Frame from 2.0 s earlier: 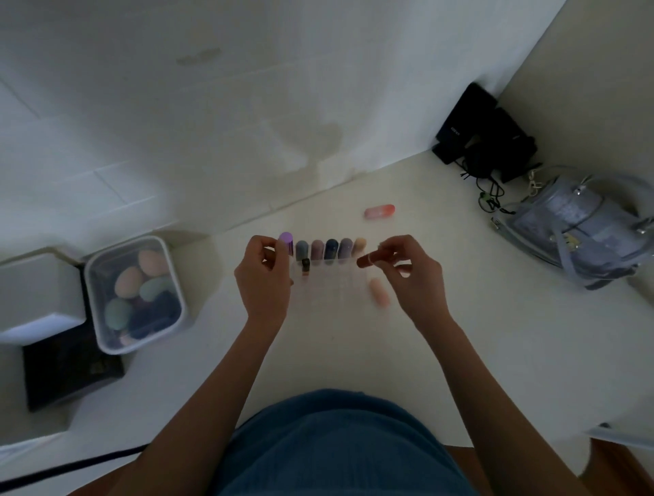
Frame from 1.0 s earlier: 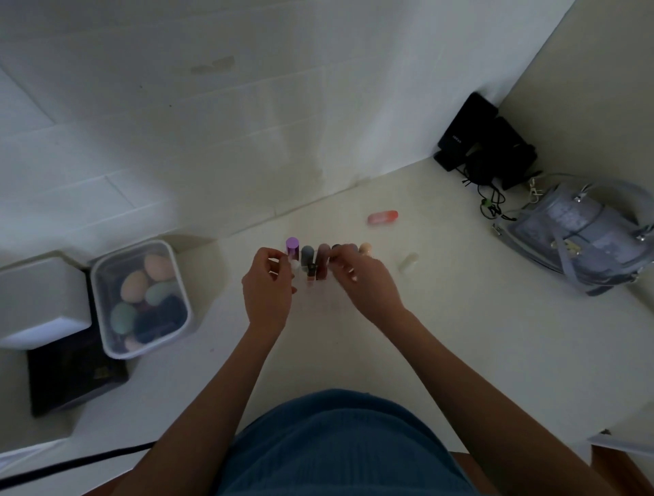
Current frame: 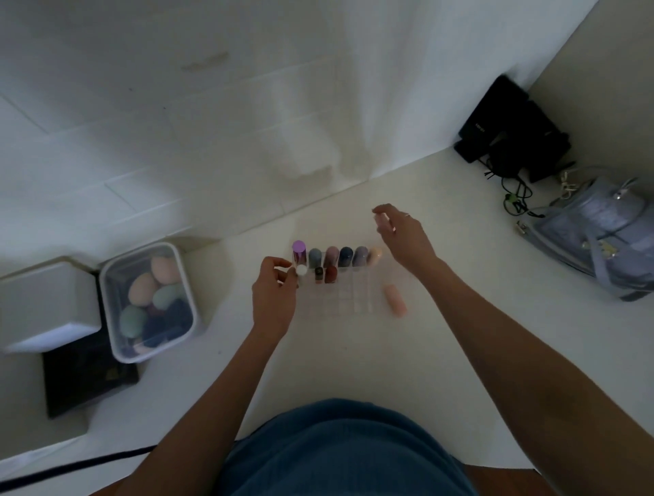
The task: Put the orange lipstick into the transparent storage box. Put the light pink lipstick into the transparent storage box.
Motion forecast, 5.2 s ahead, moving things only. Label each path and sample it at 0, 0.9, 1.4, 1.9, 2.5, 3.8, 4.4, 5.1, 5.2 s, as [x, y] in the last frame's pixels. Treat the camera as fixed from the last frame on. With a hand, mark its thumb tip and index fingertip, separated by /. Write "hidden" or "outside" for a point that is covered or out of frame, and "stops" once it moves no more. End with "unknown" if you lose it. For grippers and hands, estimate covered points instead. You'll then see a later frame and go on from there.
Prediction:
orange lipstick: [384, 222] [346, 268] [345, 275] stops
light pink lipstick: [395, 300] hidden hidden [390, 296] [353, 283] [347, 295] [352, 298] [358, 301] [374, 290]
pale cream lipstick: [423, 266] [423, 266] [423, 266] [423, 266] [423, 266] [381, 286] [364, 268] [360, 272] [360, 272]
left hand: [292, 267]/[289, 267] [296, 277]/[293, 280] [298, 280]/[296, 278] [299, 283]/[294, 276] [345, 284]/[347, 293] [367, 287]/[371, 296] [330, 286]/[337, 301] [369, 311]/[355, 297] [364, 311]/[354, 291]
right hand: [381, 224]/[376, 214] [357, 276]/[344, 264] [386, 270]/[369, 253] [388, 303]/[383, 281] [350, 284]/[364, 271] [397, 280]/[397, 284] [362, 267]/[362, 263] [366, 295]/[368, 285] [385, 282]/[387, 275]

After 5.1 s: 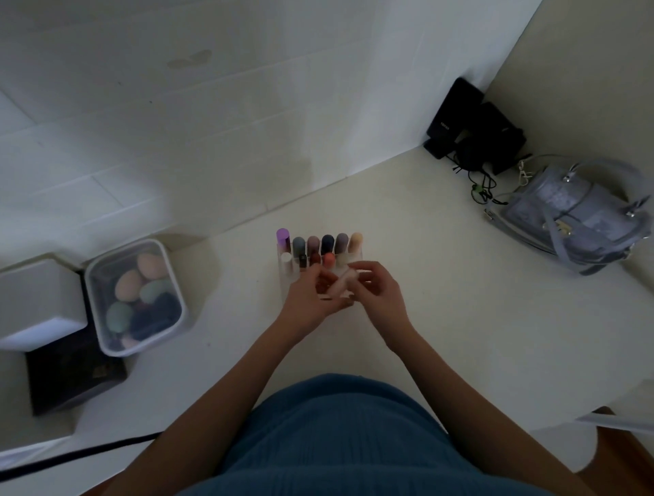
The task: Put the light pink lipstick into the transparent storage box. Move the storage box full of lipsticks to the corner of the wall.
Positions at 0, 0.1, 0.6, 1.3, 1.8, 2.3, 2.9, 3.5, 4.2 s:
light pink lipstick: [341, 283] [356, 272] [357, 259] [355, 257] [355, 257] [355, 257] [355, 257] [355, 257] hidden
transparent lipstick storage box: [322, 274] [322, 274] [322, 274] [322, 279] [318, 274] [305, 279] [249, 257] [228, 252] [226, 256]
left hand: [352, 291]/[338, 280] [348, 292]/[337, 274] [320, 284]/[317, 283] [310, 307]/[287, 280] [306, 305]/[265, 251] [302, 308]/[267, 252] [251, 295]/[202, 249] [219, 287]/[179, 262] [222, 290]/[181, 257]
right hand: [348, 277]/[350, 268] [365, 263]/[367, 257] [358, 263]/[350, 253] [346, 297]/[352, 252] [334, 284]/[360, 237] [300, 260]/[291, 246] [297, 259]/[292, 229] [278, 243]/[263, 226] [198, 217]/[205, 212]

